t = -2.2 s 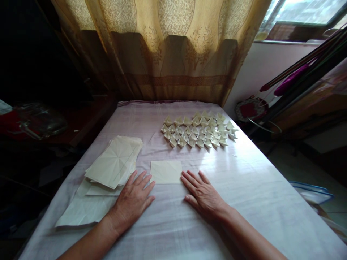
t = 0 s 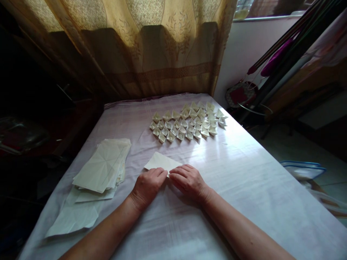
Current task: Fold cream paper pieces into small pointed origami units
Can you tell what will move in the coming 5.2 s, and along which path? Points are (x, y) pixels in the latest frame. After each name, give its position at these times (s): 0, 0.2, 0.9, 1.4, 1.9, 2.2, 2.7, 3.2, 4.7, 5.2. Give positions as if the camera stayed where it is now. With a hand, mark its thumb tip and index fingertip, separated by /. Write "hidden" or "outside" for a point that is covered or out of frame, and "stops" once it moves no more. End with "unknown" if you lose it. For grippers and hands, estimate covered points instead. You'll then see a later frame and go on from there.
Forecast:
left hand: (162, 175)/(165, 176) (157, 180)/(163, 178) (151, 183)/(157, 180) (151, 182)/(157, 180) (153, 184)/(157, 181) (155, 182)/(157, 181) (153, 181)/(155, 180) (149, 176)/(144, 159) (153, 177)/(157, 173) (153, 177)/(156, 173)
right hand: (172, 179)/(168, 179) (171, 181)/(165, 175) (175, 177)/(169, 176) (175, 177)/(168, 176) (175, 179)/(169, 179) (173, 178)/(168, 178) (172, 176)/(169, 177) (168, 168)/(171, 175) (169, 166)/(167, 158) (169, 166)/(167, 159)

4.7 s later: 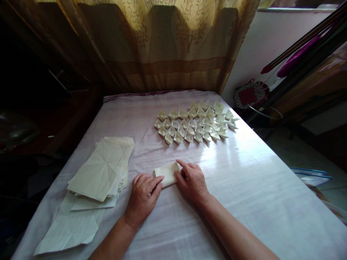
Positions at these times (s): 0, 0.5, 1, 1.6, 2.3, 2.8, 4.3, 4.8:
left hand: (161, 183)/(164, 179) (161, 183)/(164, 179) (161, 183)/(164, 179) (160, 184)/(163, 181) (156, 182)/(157, 166) (157, 181)/(158, 176) (173, 194)/(171, 175) (173, 194)/(171, 175)
right hand: (178, 171)/(175, 161) (178, 171)/(175, 162) (176, 172)/(174, 171) (175, 174)/(173, 173) (180, 176)/(179, 161) (179, 176)/(178, 180) (177, 168)/(179, 174) (177, 168)/(178, 174)

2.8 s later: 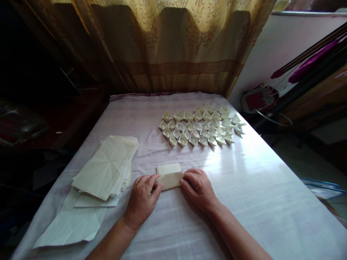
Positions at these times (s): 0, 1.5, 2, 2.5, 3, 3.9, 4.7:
left hand: (161, 183)/(161, 177) (176, 197)/(174, 177) (175, 197)/(175, 177) (175, 196)/(175, 178) (173, 195)/(177, 179) (156, 202)/(161, 186) (158, 181)/(162, 183)
right hand: (182, 179)/(181, 183) (181, 170)/(182, 177) (181, 170)/(182, 177) (177, 174)/(179, 175) (184, 178)/(182, 175) stops

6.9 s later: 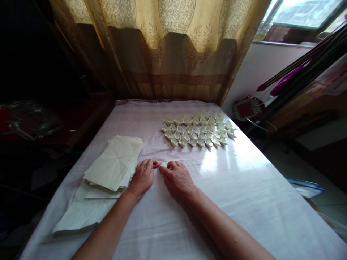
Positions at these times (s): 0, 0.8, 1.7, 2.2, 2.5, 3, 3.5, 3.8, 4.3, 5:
small folded cream paper: (169, 167) (171, 169) (171, 169) (171, 169) (171, 167) (171, 177) stops
left hand: (150, 170)/(157, 166) (153, 177)/(163, 168) (163, 178)/(162, 168) (166, 179)/(163, 167) (168, 178)/(162, 166) (159, 182)/(168, 181) (163, 180)/(165, 179) (165, 178)/(166, 169) (167, 176)/(166, 167) (172, 187)/(174, 178)
right hand: (163, 173)/(161, 171) (166, 186)/(161, 179) (183, 185)/(181, 173) (174, 179)/(169, 177) (170, 176)/(167, 175) (182, 184)/(173, 181) (180, 182)/(178, 183) (179, 180)/(179, 185) (178, 177)/(180, 184) (179, 177)/(180, 181)

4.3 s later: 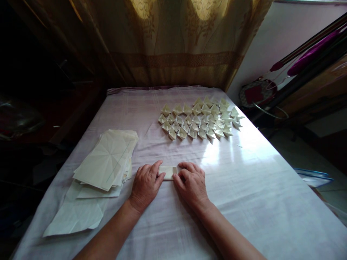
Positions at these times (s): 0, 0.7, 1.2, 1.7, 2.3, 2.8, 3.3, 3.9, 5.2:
left hand: (163, 173)/(162, 163) (168, 185)/(171, 175) (167, 185)/(172, 175) (166, 185)/(171, 175) (167, 187)/(171, 176) (168, 193)/(174, 180) (158, 193)/(163, 182) (165, 183)/(169, 171) (169, 190)/(174, 174)
right hand: (176, 174)/(178, 181) (177, 173)/(178, 178) (177, 173)/(176, 171) (180, 174)/(175, 173) (178, 175)/(176, 172) (178, 176)/(176, 173) (178, 176)/(176, 173) (177, 176)/(174, 173) (169, 191)/(172, 171)

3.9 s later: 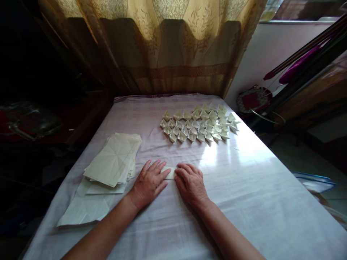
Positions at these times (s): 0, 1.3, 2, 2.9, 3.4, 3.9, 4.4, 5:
left hand: (166, 181)/(169, 171) (169, 188)/(174, 173) (159, 192)/(168, 182) (170, 190)/(174, 178) (159, 194)/(167, 181) (161, 185)/(165, 180) (164, 179)/(167, 168) (159, 171)/(166, 172)
right hand: (177, 175)/(174, 172) (169, 189)/(172, 171) (169, 190)/(173, 169) (168, 188)/(171, 168) (169, 188)/(171, 169) (177, 181)/(176, 169) (181, 181)/(177, 173) (175, 176)/(171, 178)

